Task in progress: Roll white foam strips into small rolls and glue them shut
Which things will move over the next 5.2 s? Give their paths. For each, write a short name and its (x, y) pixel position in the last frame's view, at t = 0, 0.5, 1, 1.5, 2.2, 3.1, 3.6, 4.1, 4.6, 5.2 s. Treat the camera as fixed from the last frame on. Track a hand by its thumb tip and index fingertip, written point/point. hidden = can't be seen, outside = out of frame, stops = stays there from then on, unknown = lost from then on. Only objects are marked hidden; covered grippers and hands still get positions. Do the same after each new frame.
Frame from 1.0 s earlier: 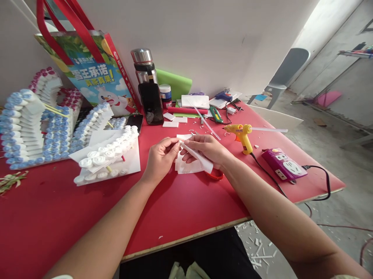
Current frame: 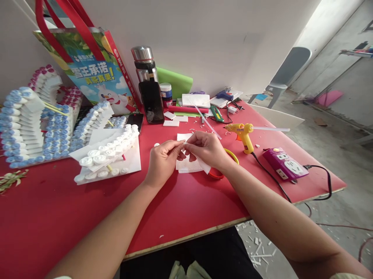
left hand: (186, 146)/(189, 143) (186, 145)/(188, 143) (186, 145)/(184, 145) (185, 145)/(182, 145) (183, 144)/(183, 146) (186, 147)/(187, 145) (188, 147)/(187, 146) (190, 150)/(184, 149) (186, 146)/(182, 145) (184, 144)/(180, 143)
right hand: (185, 145)/(190, 148) (183, 145)/(190, 147) (184, 143)/(188, 147) (182, 145)/(187, 149) (185, 146)/(188, 151) (187, 147)/(189, 150) (187, 146)/(191, 149) (189, 149)/(191, 152) (188, 137)/(186, 146) (183, 144)/(189, 147)

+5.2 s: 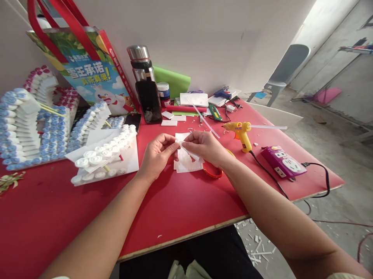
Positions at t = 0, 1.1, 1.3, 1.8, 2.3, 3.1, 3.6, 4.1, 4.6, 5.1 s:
white foam strip: (188, 151) (180, 146) (180, 146) (181, 148) (182, 147) (191, 151) (188, 150) (187, 145) (181, 147) (183, 149)
left hand: (181, 143)/(177, 143) (182, 147)/(177, 147) (184, 150)/(178, 146) (185, 150)/(185, 148) (184, 146)/(187, 143) (181, 145)/(183, 142) (182, 144)/(182, 144) (182, 144)/(181, 144) (187, 150)/(181, 148) (187, 153)/(181, 148)
right hand: (180, 144)/(186, 147) (180, 146)/(184, 150) (182, 147)/(184, 151) (181, 149)/(185, 154) (182, 144)/(187, 149) (186, 133)/(183, 147) (181, 145)/(185, 145) (184, 146)/(187, 148) (186, 150)/(187, 153) (184, 150)/(186, 154)

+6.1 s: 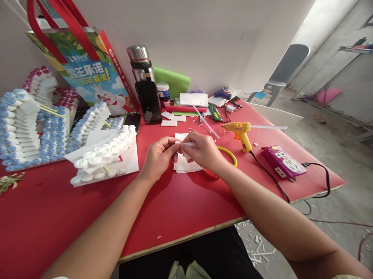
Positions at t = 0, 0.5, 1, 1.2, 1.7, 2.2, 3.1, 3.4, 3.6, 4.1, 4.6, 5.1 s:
white foam strip: (185, 144) (189, 148) (181, 144) (182, 144) (178, 145) (178, 145) (179, 145) (178, 144) (178, 145) (177, 144) (183, 146) (177, 143)
right hand: (181, 143)/(186, 148) (185, 137)/(179, 146) (178, 144)/(182, 154) (178, 143)/(182, 154) (181, 149)/(184, 158) (180, 149)/(184, 158) (181, 148)/(183, 156) (181, 148)/(183, 157) (181, 149)/(183, 158) (182, 148)/(181, 154) (183, 137)/(179, 148) (179, 142)/(184, 155)

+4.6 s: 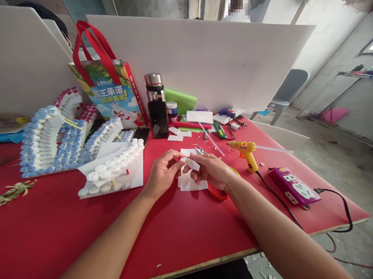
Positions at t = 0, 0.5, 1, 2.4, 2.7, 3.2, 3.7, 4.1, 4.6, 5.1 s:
white foam strip: (190, 163) (184, 159) (184, 160) (190, 167) (186, 166) (188, 163) (185, 163) (184, 163) (185, 162) (183, 166)
left hand: (186, 162)/(185, 160) (186, 161)/(184, 160) (188, 162)/(184, 161) (192, 168)/(190, 164) (193, 169)/(189, 165) (192, 166)/(187, 163) (189, 167)/(182, 164) (190, 166)/(186, 161) (189, 164)/(184, 163) (193, 171)/(183, 166)
right hand: (190, 154)/(186, 165) (187, 160)/(190, 173) (191, 165)/(196, 176) (188, 160)/(189, 170) (187, 166)/(192, 175) (191, 165)/(194, 167) (191, 166)/(190, 168) (189, 166)/(188, 168) (189, 165)/(188, 165) (188, 167)/(187, 171)

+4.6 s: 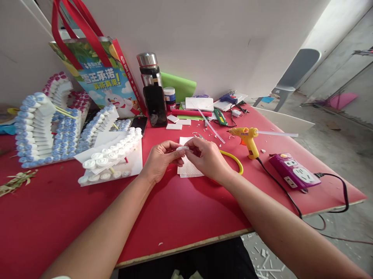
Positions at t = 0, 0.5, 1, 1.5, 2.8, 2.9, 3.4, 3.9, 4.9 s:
white foam strip: (182, 149) (181, 153) (186, 150) (184, 156) (186, 162) stops
left hand: (187, 151)/(182, 150) (191, 158)/(182, 154) (187, 150)/(188, 151) (184, 155)/(184, 159) (187, 162)/(187, 165) stops
right hand: (188, 152)/(186, 152) (187, 154)/(186, 158) (190, 142)/(191, 151) (190, 156)/(186, 156) (191, 163)/(186, 160) (190, 165)/(187, 162) (193, 166)/(190, 163) (193, 164)/(189, 164) (190, 163)/(186, 162)

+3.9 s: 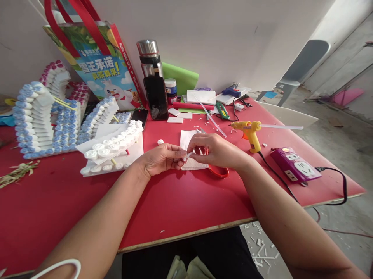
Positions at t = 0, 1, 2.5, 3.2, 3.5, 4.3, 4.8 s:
white foam strip: (187, 156) (186, 156) (184, 144) (187, 140) (187, 141) (185, 140) (183, 140)
left hand: (189, 154)/(187, 158) (191, 155)/(187, 159) (183, 144)/(183, 145) (190, 146)/(189, 142) (191, 147)/(189, 142) (190, 143)/(187, 140) (189, 145)/(184, 143)
right hand: (194, 156)/(191, 156) (192, 155)/(187, 154) (195, 142)/(187, 143) (188, 141)/(194, 146) (188, 141)/(193, 144) (188, 140)/(188, 145) (188, 141)/(186, 144)

